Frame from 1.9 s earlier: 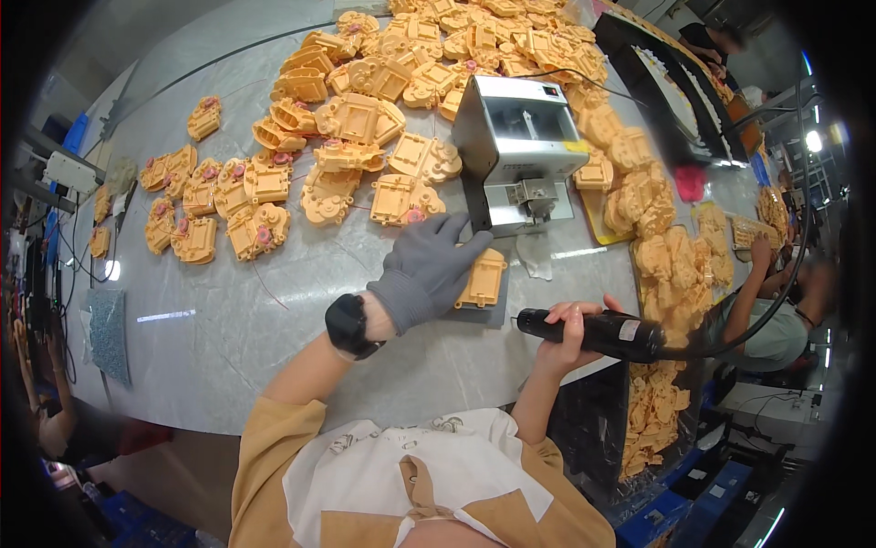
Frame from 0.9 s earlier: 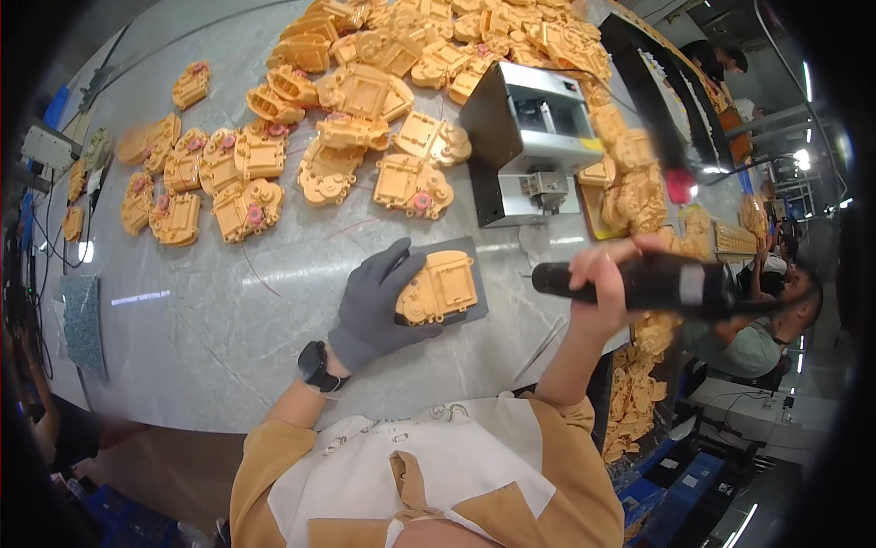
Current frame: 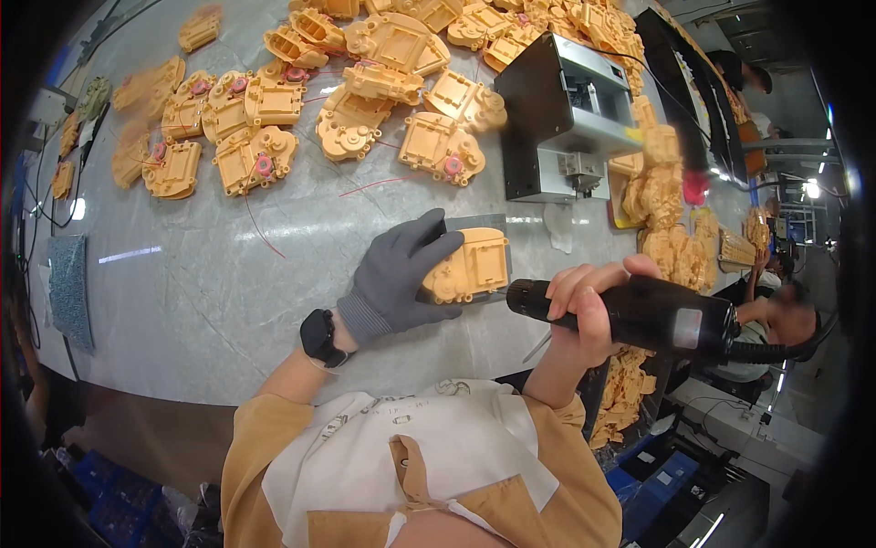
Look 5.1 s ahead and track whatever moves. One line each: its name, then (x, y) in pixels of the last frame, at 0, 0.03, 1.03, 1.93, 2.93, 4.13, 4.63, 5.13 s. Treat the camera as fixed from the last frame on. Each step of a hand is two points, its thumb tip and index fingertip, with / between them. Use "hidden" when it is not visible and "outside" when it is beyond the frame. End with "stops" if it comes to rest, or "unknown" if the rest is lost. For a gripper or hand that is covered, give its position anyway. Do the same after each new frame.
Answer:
black electric screwdriver: (623, 312) (623, 312) (607, 314) (710, 237) (661, 290) (549, 344) (677, 187) (603, 313)
right hand: (587, 294)/(634, 254) (586, 293)/(633, 254) (555, 305)/(605, 247) (696, 208)/(730, 193) (636, 258)/(684, 236) (476, 327)/(536, 301) (652, 158)/(682, 148) (564, 299)/(635, 248)

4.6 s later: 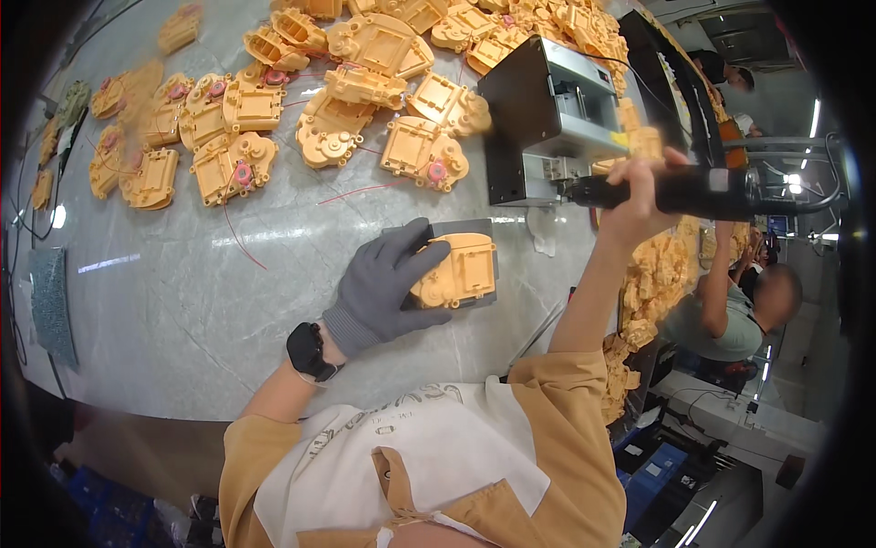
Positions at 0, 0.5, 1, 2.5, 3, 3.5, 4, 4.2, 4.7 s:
black electric screwdriver: (664, 192) (596, 325) (567, 247) (630, 336) (625, 362) (592, 314) (588, 317) (587, 317) (657, 293)
orange plastic gearbox housing with red wire: (233, 166) (233, 166) (233, 166) (233, 166) (287, 181) (494, 277) (489, 262) (486, 265) (446, 280)
left hand: (444, 315)/(443, 244) (445, 317)/(436, 235) (442, 313)/(432, 237) (164, 421)/(148, 426) (303, 212)/(290, 171) (488, 384)/(521, 326) (447, 296)/(490, 276) (444, 314)/(491, 284) (441, 308)/(465, 246)
right hand: (639, 164)/(670, 153) (556, 311)/(628, 260) (511, 221)/(575, 187) (636, 319)/(658, 292) (630, 354)/(650, 329) (584, 292)/(609, 278) (579, 297)/(603, 281) (580, 298)/(604, 285) (650, 270)/(674, 260)

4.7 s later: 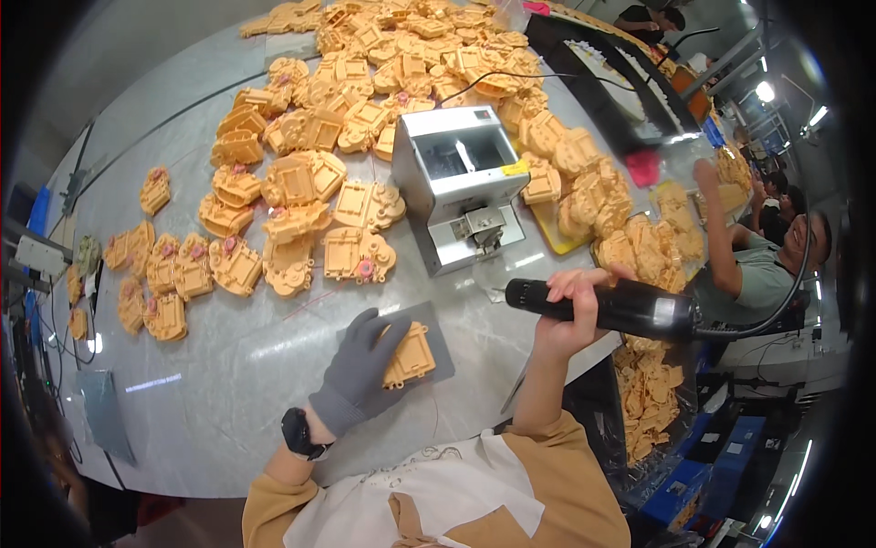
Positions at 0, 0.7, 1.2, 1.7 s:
black electric screwdriver: (602, 306) (564, 338) (572, 340) (583, 216)
right hand: (582, 287)/(614, 262) (551, 321)/(579, 289) (555, 320)/(585, 292) (536, 189)/(573, 167)

